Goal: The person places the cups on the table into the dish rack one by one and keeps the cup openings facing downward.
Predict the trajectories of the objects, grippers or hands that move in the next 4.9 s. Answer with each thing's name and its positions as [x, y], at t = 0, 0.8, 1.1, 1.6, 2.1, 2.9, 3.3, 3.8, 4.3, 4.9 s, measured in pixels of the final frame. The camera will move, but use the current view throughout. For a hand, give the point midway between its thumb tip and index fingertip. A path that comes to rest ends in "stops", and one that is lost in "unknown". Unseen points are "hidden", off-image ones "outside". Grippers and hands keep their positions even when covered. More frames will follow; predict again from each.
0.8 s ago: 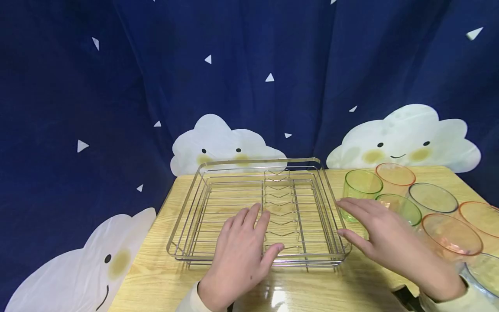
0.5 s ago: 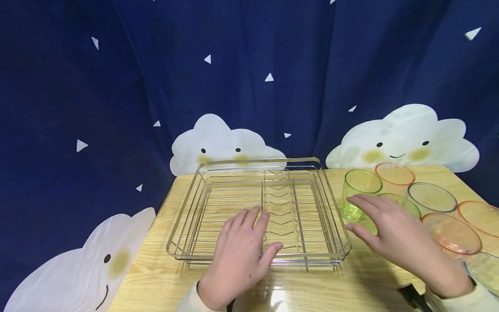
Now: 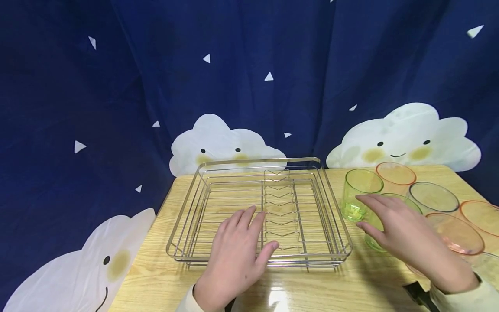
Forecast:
green plastic cup: [391, 219] [391, 219] [391, 219] [391, 219] [391, 219] [388, 220] [387, 220] [385, 218] [392, 212] [392, 203]
right hand: [359, 210] [366, 212] [369, 212] [374, 209] [376, 216] [381, 222] [385, 220] [387, 220] [397, 216] [398, 203]

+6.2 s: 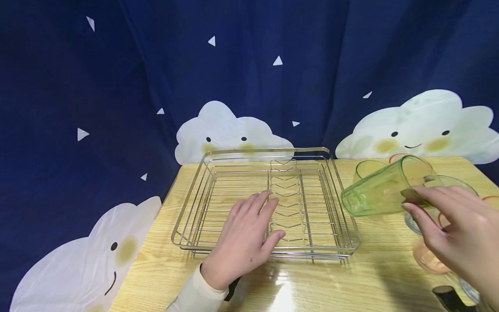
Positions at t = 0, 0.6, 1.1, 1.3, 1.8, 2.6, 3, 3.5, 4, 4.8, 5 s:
green plastic cup: [388, 188] [384, 185] [373, 188] [367, 189] [356, 195] [335, 199] [330, 199] [319, 206] [317, 208] [311, 208] [309, 208]
right hand: [407, 198] [400, 196] [393, 199] [388, 201] [378, 201] [361, 206] [355, 204] [349, 211] [346, 212] [341, 214] [340, 216]

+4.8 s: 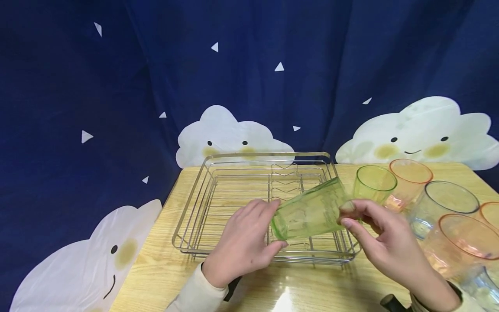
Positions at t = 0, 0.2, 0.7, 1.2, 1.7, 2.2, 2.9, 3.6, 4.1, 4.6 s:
green plastic cup: [312, 211] [310, 212] [314, 207] [312, 206] [309, 210] [309, 212] [295, 208] [261, 189] [242, 178] [236, 174]
left hand: [285, 222] [283, 221] [282, 215] [282, 210] [281, 214] [284, 217] [271, 211] [242, 189] [231, 174] [227, 167]
right hand: [342, 218] [341, 220] [346, 217] [345, 218] [344, 222] [342, 225] [342, 219] [357, 221] stops

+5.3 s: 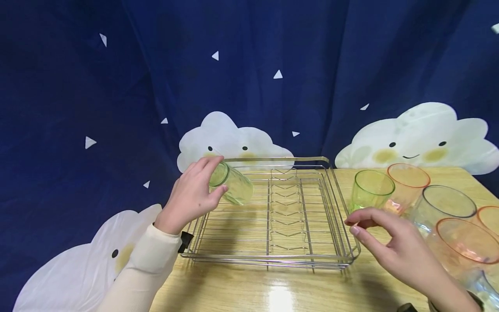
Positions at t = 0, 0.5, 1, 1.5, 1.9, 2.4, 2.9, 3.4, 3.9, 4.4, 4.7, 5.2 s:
green plastic cup: [231, 184] [229, 185] [231, 188] [229, 187] [225, 184] [224, 180] [226, 179] [224, 177] stops
left hand: [226, 171] [227, 172] [230, 172] [228, 172] [225, 168] [221, 162] [223, 160] [225, 160] [224, 159] [223, 159] [223, 159] [223, 153]
right hand: [351, 226] [352, 227] [352, 228] [348, 230] [344, 230] [347, 232] stops

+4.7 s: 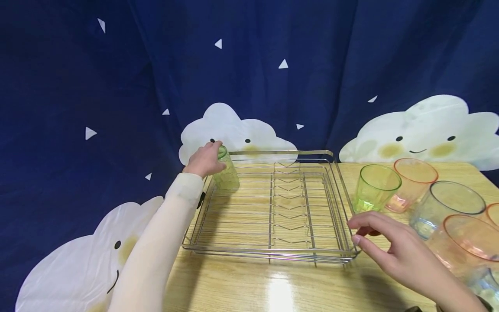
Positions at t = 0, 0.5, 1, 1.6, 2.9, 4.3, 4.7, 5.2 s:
left hand: [225, 153] [225, 147] [233, 150] [237, 158] [261, 200] [270, 220] stops
right hand: [351, 234] [352, 232] [359, 225] [366, 213] [369, 200] [369, 200] [371, 203] [369, 206]

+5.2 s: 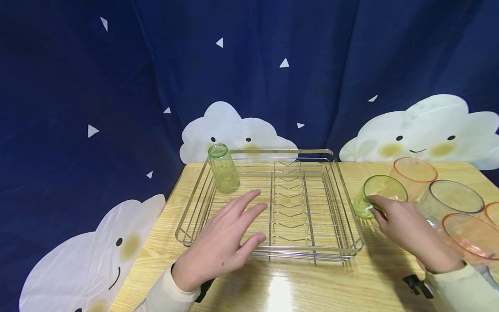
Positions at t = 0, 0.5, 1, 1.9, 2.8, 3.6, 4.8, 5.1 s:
green plastic cup: [379, 197] [380, 198] [382, 196] [388, 187] [396, 182] [395, 180] [395, 182] [391, 186]
right hand: [369, 204] [370, 205] [376, 204] [387, 195] [402, 190] [398, 188] [402, 193] [399, 198]

